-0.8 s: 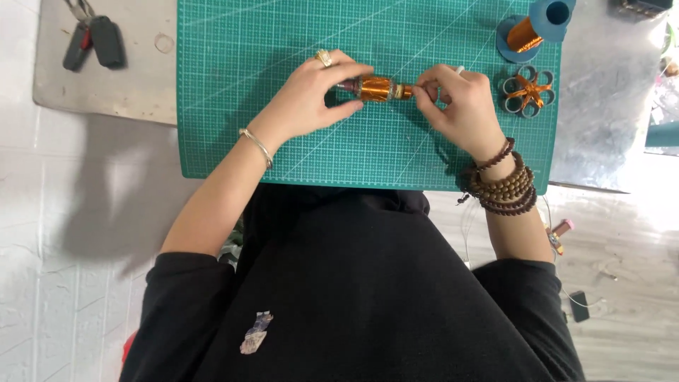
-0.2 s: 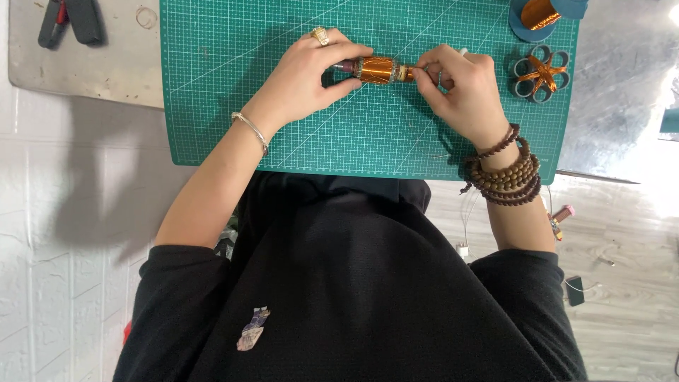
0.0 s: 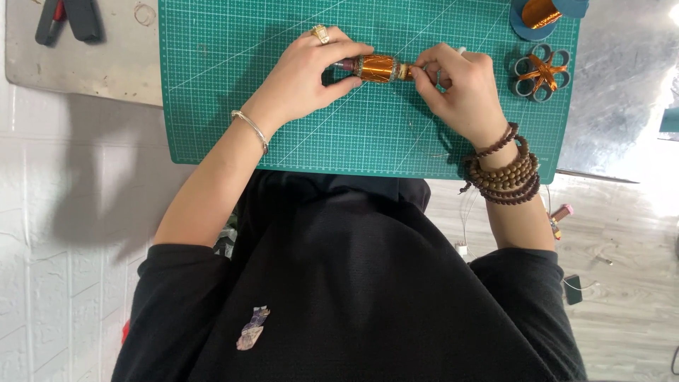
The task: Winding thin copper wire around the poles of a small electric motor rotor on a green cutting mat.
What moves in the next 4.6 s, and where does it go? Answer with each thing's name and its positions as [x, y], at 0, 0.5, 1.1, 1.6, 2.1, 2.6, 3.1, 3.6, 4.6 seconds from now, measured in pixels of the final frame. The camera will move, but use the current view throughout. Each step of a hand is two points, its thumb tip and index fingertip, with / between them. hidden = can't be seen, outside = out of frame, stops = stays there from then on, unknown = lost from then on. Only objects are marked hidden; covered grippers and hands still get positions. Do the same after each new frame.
right hand: [414, 69]/[418, 70] [401, 68]/[407, 66] [413, 66]/[417, 66] [403, 66]/[403, 69] [408, 69]/[411, 69] [410, 68]/[411, 70] [404, 65]/[406, 66] [403, 70]/[407, 67] [408, 69]/[412, 70]

